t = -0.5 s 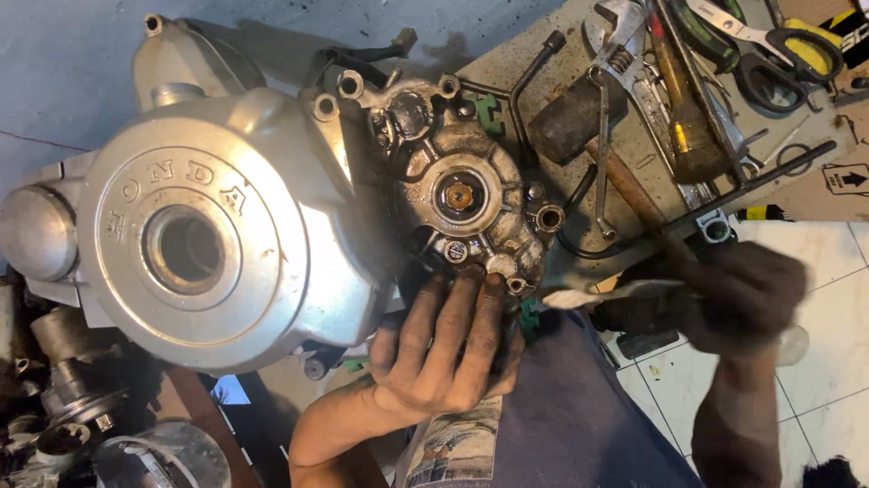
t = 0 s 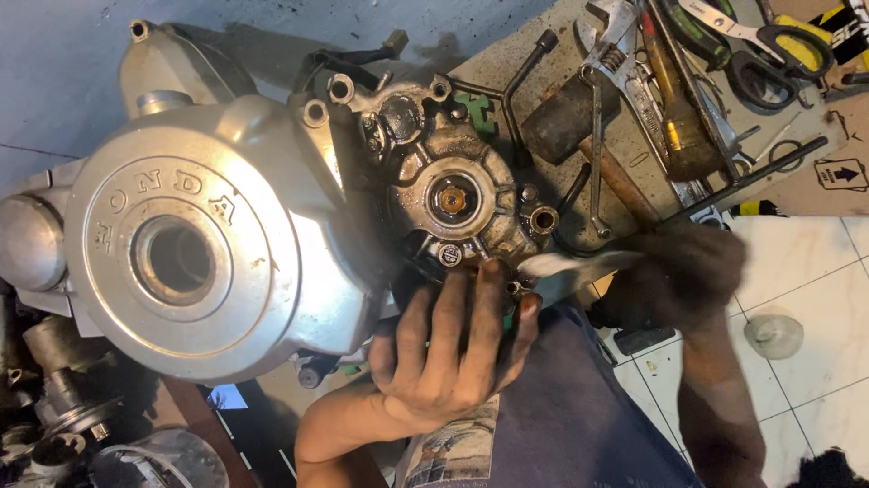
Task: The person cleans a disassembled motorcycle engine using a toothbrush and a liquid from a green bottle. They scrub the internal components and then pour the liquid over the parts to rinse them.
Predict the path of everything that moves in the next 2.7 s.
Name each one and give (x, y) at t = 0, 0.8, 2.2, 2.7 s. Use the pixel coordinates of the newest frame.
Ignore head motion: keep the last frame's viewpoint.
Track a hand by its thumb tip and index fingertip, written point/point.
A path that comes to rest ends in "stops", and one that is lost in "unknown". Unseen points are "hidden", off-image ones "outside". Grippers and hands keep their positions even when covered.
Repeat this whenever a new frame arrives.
white toothbrush: (597, 262) (581, 291) (582, 274) (605, 260)
left hand: (534, 305)/(491, 268) (543, 296)/(487, 255) (545, 297)/(505, 254) (547, 297)/(507, 254)
right hand: (649, 250)/(651, 238) (616, 298)/(613, 275) (595, 284)/(589, 267) (645, 273)/(637, 255)

